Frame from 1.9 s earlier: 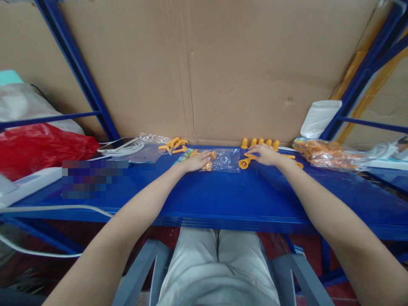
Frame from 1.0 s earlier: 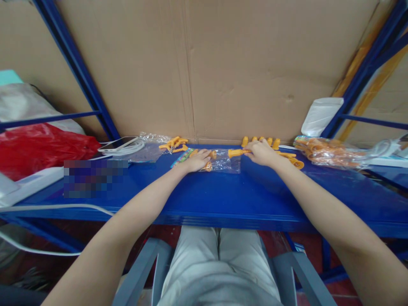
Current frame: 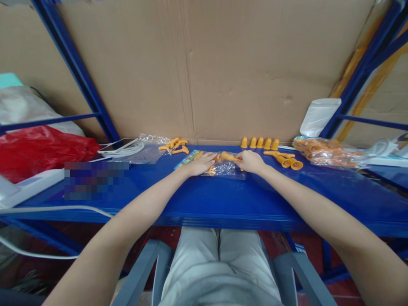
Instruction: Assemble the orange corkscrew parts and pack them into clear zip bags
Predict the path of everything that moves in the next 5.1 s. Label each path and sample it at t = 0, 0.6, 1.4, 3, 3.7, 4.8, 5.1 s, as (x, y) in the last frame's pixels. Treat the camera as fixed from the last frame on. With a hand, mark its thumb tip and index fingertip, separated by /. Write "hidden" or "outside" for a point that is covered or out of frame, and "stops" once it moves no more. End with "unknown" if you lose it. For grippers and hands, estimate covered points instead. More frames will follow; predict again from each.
clear plastic bag with colorful header: (215, 166) (216, 165) (217, 168) (219, 163) (222, 160) stops
left hand: (213, 160)/(217, 155) (214, 160)/(218, 154) (214, 156)/(216, 152) (219, 159)/(221, 152) (222, 158)/(223, 149) (225, 160)/(229, 152) (228, 161)/(232, 153)

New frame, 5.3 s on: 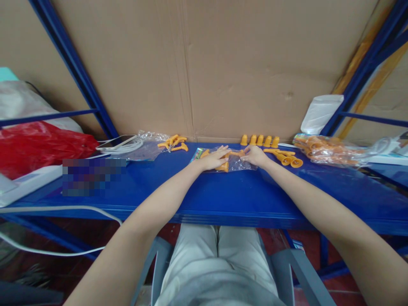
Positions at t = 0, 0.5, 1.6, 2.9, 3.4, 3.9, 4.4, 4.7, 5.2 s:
left hand: (228, 159)/(232, 150) (241, 148)/(240, 145) (246, 163)/(243, 156) (246, 144)/(248, 142) (249, 144)/(250, 142) (253, 142)/(252, 144) (227, 151)/(227, 148) (228, 154)/(225, 151) (226, 154)/(227, 157)
right hand: (241, 158)/(242, 155) (240, 157)/(244, 158) (248, 160)/(240, 158) (241, 147)/(240, 149) (239, 144)/(236, 148) (234, 148)/(234, 146) (236, 163)/(238, 156) (236, 161)/(240, 158) (237, 161)/(232, 160)

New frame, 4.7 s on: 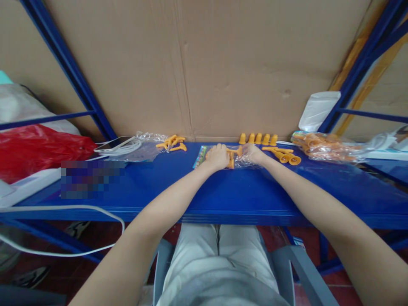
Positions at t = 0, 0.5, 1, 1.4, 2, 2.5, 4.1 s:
clear plastic bag with colorful header: (227, 157) (229, 157) (228, 156) (228, 155) (229, 155) (229, 156) (221, 151)
orange trumpet-shaped plastic part: (233, 151) (232, 151) (229, 150) (229, 149) (228, 148) (227, 148) (221, 145)
left hand: (226, 153)/(224, 150) (225, 153)/(225, 156) (224, 151)/(225, 153) (224, 151)/(228, 153) (225, 150)/(227, 154) (226, 152)/(230, 152) (218, 149)/(220, 152)
right hand: (234, 160)/(238, 157) (235, 160)/(231, 159) (233, 157)/(226, 155) (233, 158)/(226, 153) (234, 156)/(227, 153) (234, 157)/(226, 151) (267, 152)/(269, 151)

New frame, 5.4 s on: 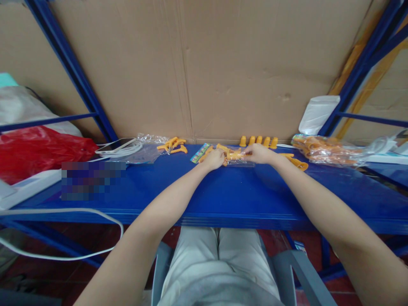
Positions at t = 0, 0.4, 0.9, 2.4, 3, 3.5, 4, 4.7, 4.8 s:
clear plastic bag with colorful header: (224, 156) (225, 157) (225, 156) (221, 157) (217, 156) (216, 155) (215, 155) (220, 156) (221, 157)
orange trumpet-shaped plastic part: (238, 156) (238, 155) (237, 155) (230, 158) hidden hidden hidden hidden hidden
left hand: (221, 153)/(225, 155) (225, 150)/(226, 155) (226, 149)/(226, 152) (225, 151)/(229, 156) (225, 151)/(223, 148) (223, 146)/(220, 140) (203, 150)/(207, 148) (212, 154)/(216, 152) (213, 154)/(216, 152)
right hand: (242, 158)/(241, 160) (240, 156)/(238, 157) (238, 154)/(233, 152) (235, 161)/(229, 159) (237, 164)/(226, 157) (235, 164)/(227, 162) (237, 161)/(234, 164) (231, 157)/(230, 160) (231, 160)/(231, 163)

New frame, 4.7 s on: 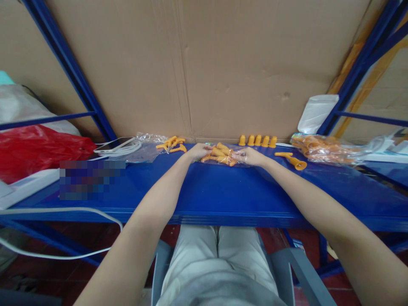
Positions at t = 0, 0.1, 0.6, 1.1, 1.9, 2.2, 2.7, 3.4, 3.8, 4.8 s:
left hand: (211, 153)/(215, 151) (212, 153)/(215, 151) (213, 151)/(217, 151) (214, 150)/(219, 150) (217, 151)/(222, 152) (222, 152)/(225, 151) (222, 149)/(226, 149) (220, 149)/(224, 150) (220, 151)/(225, 152) (221, 152)/(224, 155)
right hand: (230, 156)/(229, 159) (230, 159)/(230, 162) (228, 161)/(232, 164) (228, 160)/(231, 164) (231, 160)/(229, 161) (227, 159)/(226, 159) (227, 159)/(228, 164) (227, 160)/(224, 160) (227, 158)/(223, 158) (282, 151)/(283, 152)

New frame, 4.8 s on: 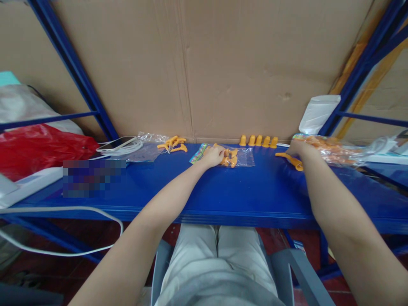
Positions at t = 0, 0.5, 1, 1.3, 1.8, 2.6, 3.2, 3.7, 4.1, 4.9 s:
orange trumpet-shaped plastic part: (292, 160) (270, 160) (272, 156) (270, 149) (251, 150) (231, 152) (226, 155) hidden hidden hidden
left hand: (222, 152)/(225, 156) (218, 152)/(222, 153) (229, 155)/(241, 152) (241, 153)/(247, 157) (235, 147)/(240, 147) (226, 133)/(232, 128) (216, 148)/(218, 151) (220, 148)/(218, 151) (220, 149)/(219, 153) (217, 148)/(218, 149)
right hand: (283, 151)/(284, 153) (274, 162)/(266, 159) (278, 159)/(280, 160) (276, 152)/(276, 154) (252, 154)/(254, 156) (234, 151)/(230, 151) (227, 156)/(224, 155) (226, 157)/(222, 156) (226, 158)/(219, 153) (226, 157)/(220, 153)

